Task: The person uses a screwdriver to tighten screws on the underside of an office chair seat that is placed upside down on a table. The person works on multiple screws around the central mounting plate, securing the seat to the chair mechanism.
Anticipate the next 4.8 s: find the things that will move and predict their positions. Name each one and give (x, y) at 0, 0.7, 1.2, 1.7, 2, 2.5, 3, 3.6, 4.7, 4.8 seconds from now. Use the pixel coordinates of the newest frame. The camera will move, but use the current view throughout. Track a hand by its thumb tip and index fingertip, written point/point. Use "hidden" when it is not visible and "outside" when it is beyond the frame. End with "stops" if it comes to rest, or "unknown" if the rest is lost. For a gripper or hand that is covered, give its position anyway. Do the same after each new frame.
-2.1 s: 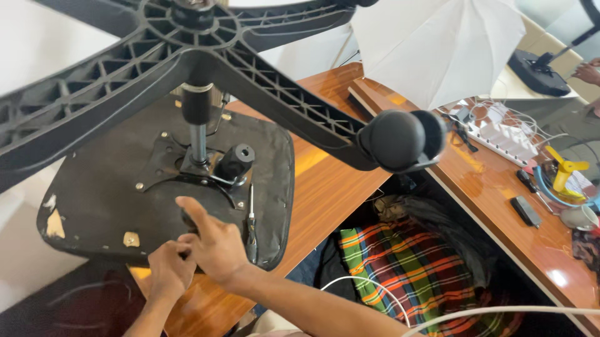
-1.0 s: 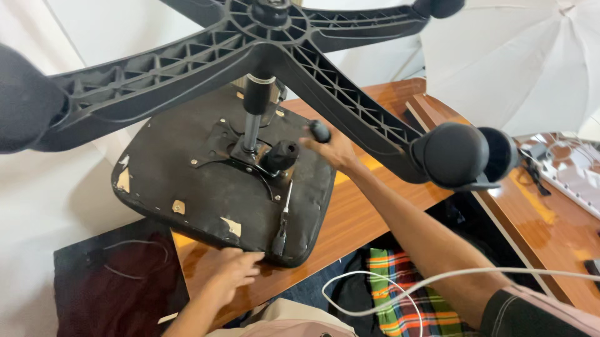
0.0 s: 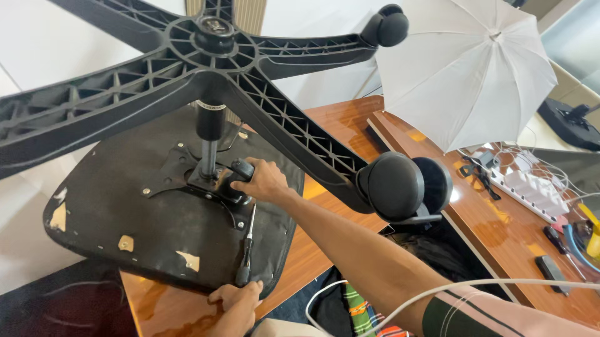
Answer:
black office chair: (210, 122) (228, 155) (212, 141) (205, 127) stops
screwdriver with rounded black grip: (240, 171) (235, 203) (229, 215) (254, 244) (261, 224) (261, 192) (212, 207) (196, 214) hidden hidden
long screwdriver with black handle: (247, 249) (247, 249) (247, 249) (236, 252) (255, 236) (248, 216) stops
left hand: (255, 276)/(221, 295) (159, 299)/(115, 311) (119, 285)/(100, 250) (241, 280)/(229, 270) (260, 274)/(250, 256) (164, 265)/(160, 237) (168, 285)/(168, 243) (169, 280)/(170, 240) stops
right hand: (234, 187)/(242, 168) (232, 212)/(250, 208) (218, 233)/(240, 225) (237, 256)/(254, 266) (251, 240)/(271, 231) (250, 198)/(261, 202) (203, 212)/(215, 194) (199, 223)/(195, 201) (144, 217)/(166, 207) (145, 210)/(171, 207)

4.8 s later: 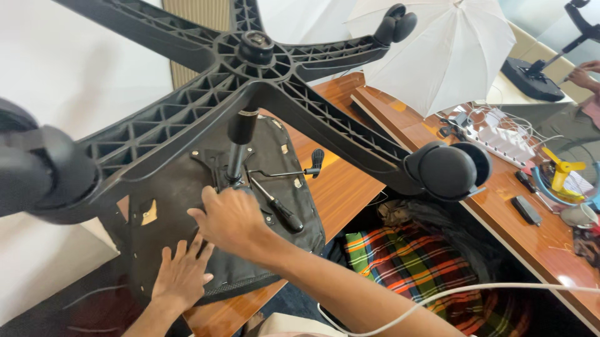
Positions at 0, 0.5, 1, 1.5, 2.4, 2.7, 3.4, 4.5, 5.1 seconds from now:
screwdriver with rounded black grip: hidden hidden hidden hidden (237, 209) (235, 210) (213, 224) hidden hidden
right hand: (191, 213)/(212, 207) (188, 227)/(199, 206) (203, 227)/(207, 209) (209, 223)/(209, 206) (241, 215)/(239, 199) (242, 213)/(237, 198) (219, 230)/(212, 215) (201, 225)/(217, 213) (206, 234)/(210, 223)

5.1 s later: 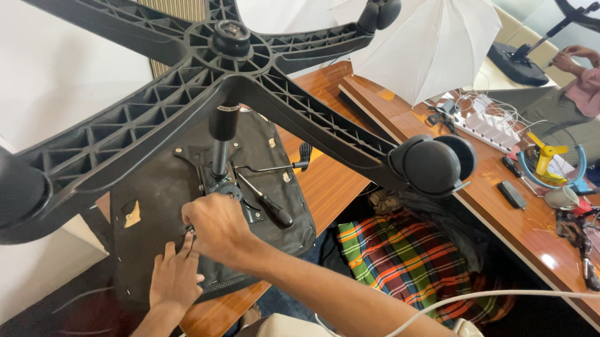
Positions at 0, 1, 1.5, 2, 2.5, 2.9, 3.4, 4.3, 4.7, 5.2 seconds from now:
screwdriver with rounded black grip: hidden hidden hidden (233, 209) (224, 217) hidden hidden hidden hidden hidden
left hand: (199, 282)/(193, 246) (199, 281)/(191, 241) (205, 281)/(192, 240) (192, 238)/(188, 232) (194, 239)/(190, 234) (194, 238)/(190, 235) (200, 239)/(180, 226) (193, 231)/(189, 232) (193, 225)/(187, 234) (201, 233)/(191, 229)
right hand: (192, 234)/(196, 223) (196, 224)/(211, 218) (208, 218)/(219, 210) (229, 212)/(237, 201) (218, 217)/(231, 209) (187, 217)/(206, 216) (156, 250)/(156, 229) (191, 226)/(191, 204) (186, 220)/(197, 211) (174, 226)/(182, 218)

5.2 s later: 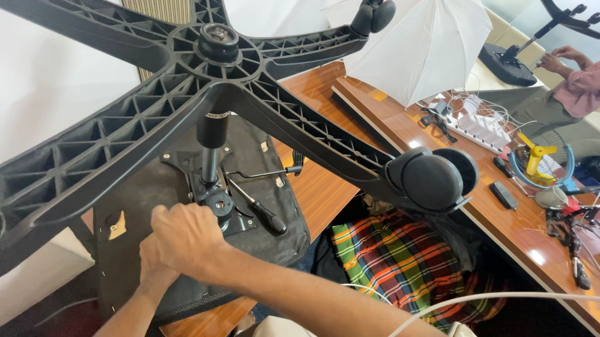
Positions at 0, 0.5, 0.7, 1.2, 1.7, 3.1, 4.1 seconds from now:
screwdriver with rounded black grip: hidden hidden hidden (202, 215) (222, 213) (207, 224) hidden
left hand: (191, 240)/(180, 236) (180, 245)/(180, 238) (181, 239)/(179, 237) (174, 255)/(176, 237) (179, 247)/(173, 240) (178, 244)/(180, 244) (188, 252)/(170, 238)
right hand: (163, 235)/(171, 226) (187, 238)/(188, 223) (192, 229)/(194, 212) (208, 226)/(203, 212) (230, 221)/(223, 207) (206, 229)/(204, 223) (150, 250)/(149, 244)

